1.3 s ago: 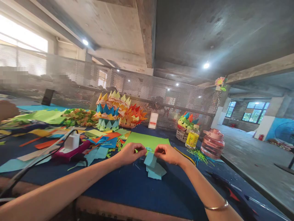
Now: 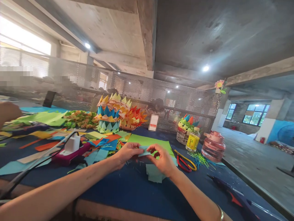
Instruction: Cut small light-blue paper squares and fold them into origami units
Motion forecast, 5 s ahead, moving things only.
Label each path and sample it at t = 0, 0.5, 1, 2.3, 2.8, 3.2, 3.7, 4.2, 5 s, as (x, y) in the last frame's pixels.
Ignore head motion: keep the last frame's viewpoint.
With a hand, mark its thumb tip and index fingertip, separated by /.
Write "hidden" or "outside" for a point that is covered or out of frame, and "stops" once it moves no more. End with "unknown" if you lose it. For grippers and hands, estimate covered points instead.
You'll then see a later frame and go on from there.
left hand: (147, 150)/(143, 152) (150, 155)/(149, 154) (147, 153)/(146, 154) (147, 155)/(138, 157) (148, 150)/(142, 156) (147, 149)/(146, 153) (147, 154)/(147, 150) (144, 155)/(147, 147) (146, 157)/(148, 148)
right hand: (148, 155)/(148, 152) (149, 149)/(153, 153) (146, 152)/(149, 158) (147, 154)/(151, 158) (150, 150)/(150, 154) (152, 150)/(149, 154) (152, 155)/(146, 145) (148, 154)/(146, 153) (148, 153)/(149, 155)

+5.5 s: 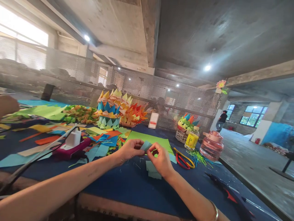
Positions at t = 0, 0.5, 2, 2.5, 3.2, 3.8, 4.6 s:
left hand: (147, 153)/(148, 148) (146, 153)/(147, 147) (146, 152)/(145, 152) (143, 149)/(150, 143) (146, 151)/(146, 152) (146, 150)/(145, 148) (146, 150)/(144, 138)

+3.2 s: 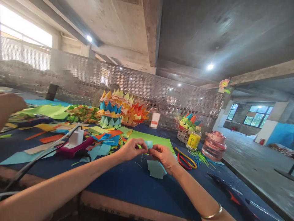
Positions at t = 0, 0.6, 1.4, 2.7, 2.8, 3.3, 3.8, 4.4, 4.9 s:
left hand: (148, 150)/(147, 152) (148, 150)/(147, 147) (148, 150)/(146, 137) (148, 150)/(147, 141) (149, 149)/(146, 141) (148, 151)/(144, 143) (148, 149)/(145, 150) (150, 151)/(149, 149) (146, 143)/(145, 146)
right hand: (149, 149)/(151, 153) (146, 151)/(148, 155) (147, 149)/(147, 155) (145, 154)/(148, 157) (145, 154)/(148, 158) (144, 154)/(149, 159) (146, 151)/(148, 157) (153, 144)/(154, 143) (152, 148)/(153, 139)

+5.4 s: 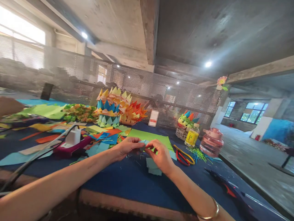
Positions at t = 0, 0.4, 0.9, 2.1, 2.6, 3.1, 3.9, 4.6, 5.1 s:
left hand: (147, 144)/(143, 147) (147, 148)/(144, 149) (147, 149)/(144, 149) (146, 151)/(144, 150) (147, 152)/(143, 154) (148, 151)/(143, 154) (145, 143)/(143, 146) (146, 147)/(141, 147) (146, 148)/(141, 148)
right hand: (146, 150)/(146, 149) (147, 148)/(149, 144) (150, 146)/(150, 142) (147, 149)/(149, 141) (146, 152)/(147, 144) (147, 151)/(148, 143) (152, 151)/(149, 138) (146, 152)/(144, 150) (147, 149)/(148, 150)

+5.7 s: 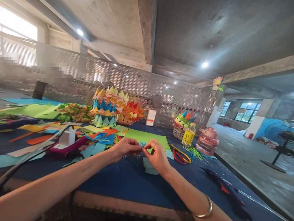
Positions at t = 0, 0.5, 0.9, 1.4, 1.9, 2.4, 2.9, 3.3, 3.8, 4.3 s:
right hand: (145, 149)/(145, 150) (145, 149)/(145, 151) (146, 148)/(146, 149) (146, 147)/(147, 149) (144, 147)/(150, 140) (144, 148)/(149, 140) (147, 145)/(150, 140) (144, 147)/(145, 148) (144, 148)/(145, 149) (145, 148)/(142, 148)

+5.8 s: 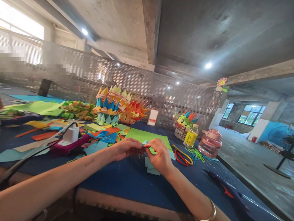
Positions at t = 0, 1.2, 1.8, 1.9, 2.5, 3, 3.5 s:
right hand: (148, 147)/(144, 147) (143, 151)/(147, 140) (148, 149)/(150, 140) (147, 150)/(150, 141) (148, 145)/(150, 140) (147, 148)/(145, 146) (147, 149)/(146, 149)

